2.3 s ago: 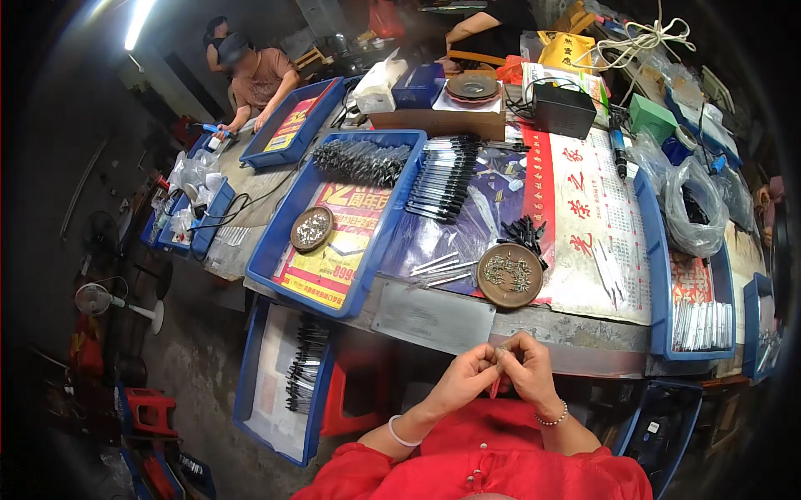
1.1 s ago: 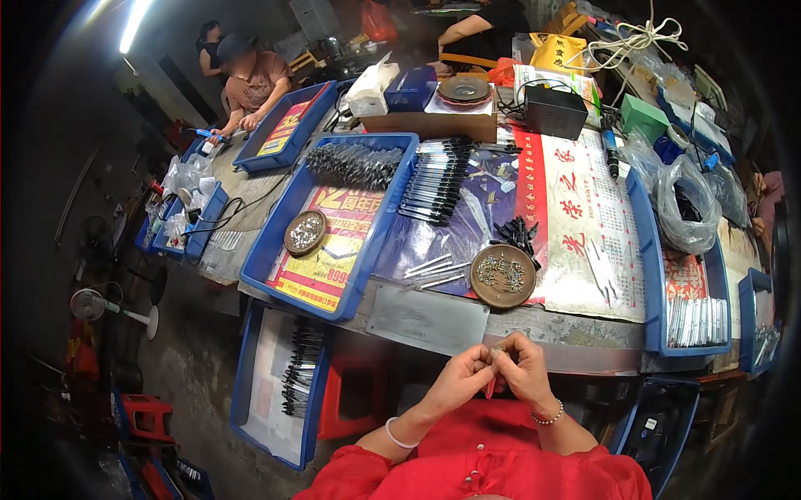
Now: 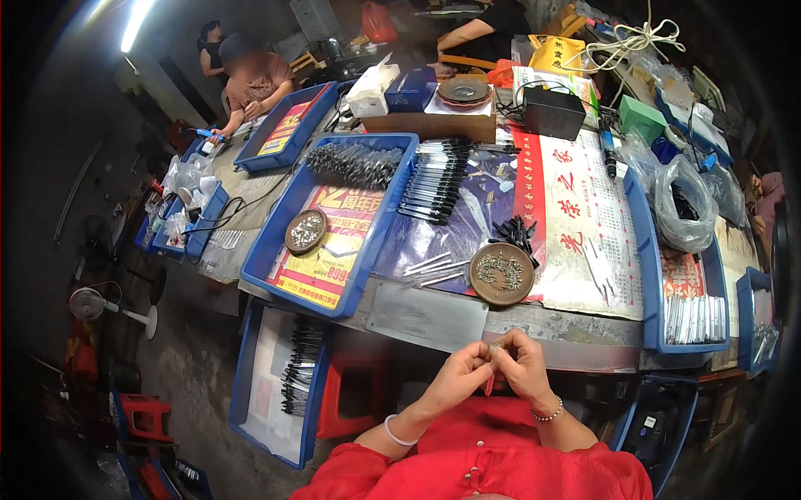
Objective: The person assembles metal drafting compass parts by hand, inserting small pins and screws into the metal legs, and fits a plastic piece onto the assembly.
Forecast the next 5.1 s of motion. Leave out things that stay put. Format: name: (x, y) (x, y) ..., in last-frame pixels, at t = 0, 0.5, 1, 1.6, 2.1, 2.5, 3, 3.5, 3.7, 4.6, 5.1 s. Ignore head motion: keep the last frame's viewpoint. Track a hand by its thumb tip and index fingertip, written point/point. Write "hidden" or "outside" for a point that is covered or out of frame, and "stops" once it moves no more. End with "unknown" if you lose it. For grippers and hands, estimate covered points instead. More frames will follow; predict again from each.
left hand: (496, 360)/(496, 363) (499, 366)/(499, 368) (503, 371)/(501, 375) (502, 372)/(502, 374) (501, 371)/(501, 371) (501, 375)/(501, 373) (500, 377)/(501, 374) (497, 379)/(498, 376) (496, 379)/(498, 377) (498, 377)/(499, 374) (502, 375)/(500, 377)
right hand: (495, 349)/(498, 352) (499, 354)/(502, 358) (502, 362)/(505, 365) stops

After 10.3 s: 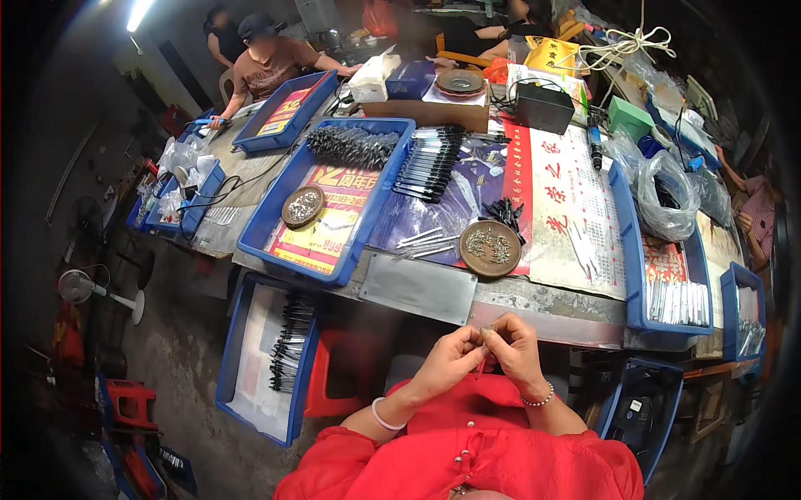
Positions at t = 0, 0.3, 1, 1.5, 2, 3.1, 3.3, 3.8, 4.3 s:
silver metal compass leg assembly: (483, 351) (481, 353) (480, 328) (476, 332) (491, 334) (509, 335) (508, 336) (504, 332) (498, 329)
left hand: (489, 348)/(490, 346) (486, 349)/(487, 347) (484, 316)/(482, 320) (482, 315)/(478, 321) (502, 318)/(492, 326) (518, 318)/(508, 328) (516, 317)/(508, 327) (508, 313)/(503, 325) (502, 308)/(501, 321)
right hand: (487, 332)/(489, 337) (483, 334)/(489, 339) (479, 291)/(485, 302) (479, 296)/(486, 307) (498, 297)/(502, 308) (520, 303)/(522, 314) (519, 303)/(520, 313) (511, 300)/(511, 307) (502, 294)/(506, 306)

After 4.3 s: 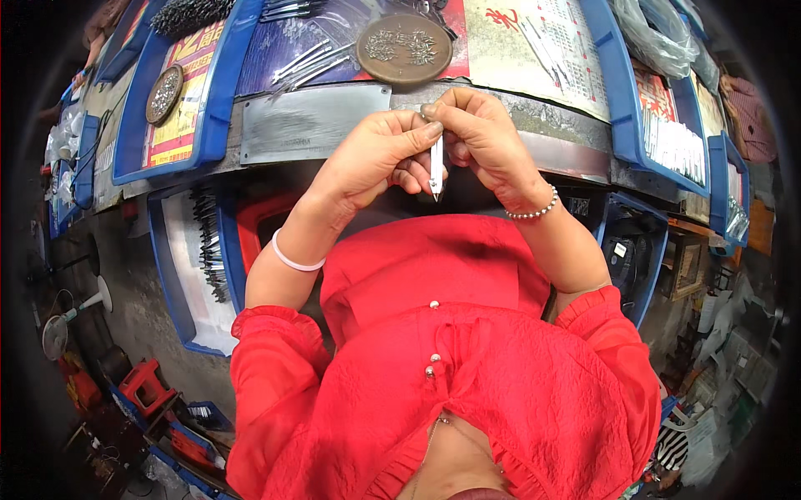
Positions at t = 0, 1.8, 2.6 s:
silver metal compass leg assembly: (436, 155) (443, 173) (449, 191)
left hand: (435, 124)/(438, 143) (431, 127)/(456, 154) (444, 159)/(454, 192)
right hand: (432, 104)/(441, 120) (452, 130)/(456, 146) (461, 170)/(466, 178)

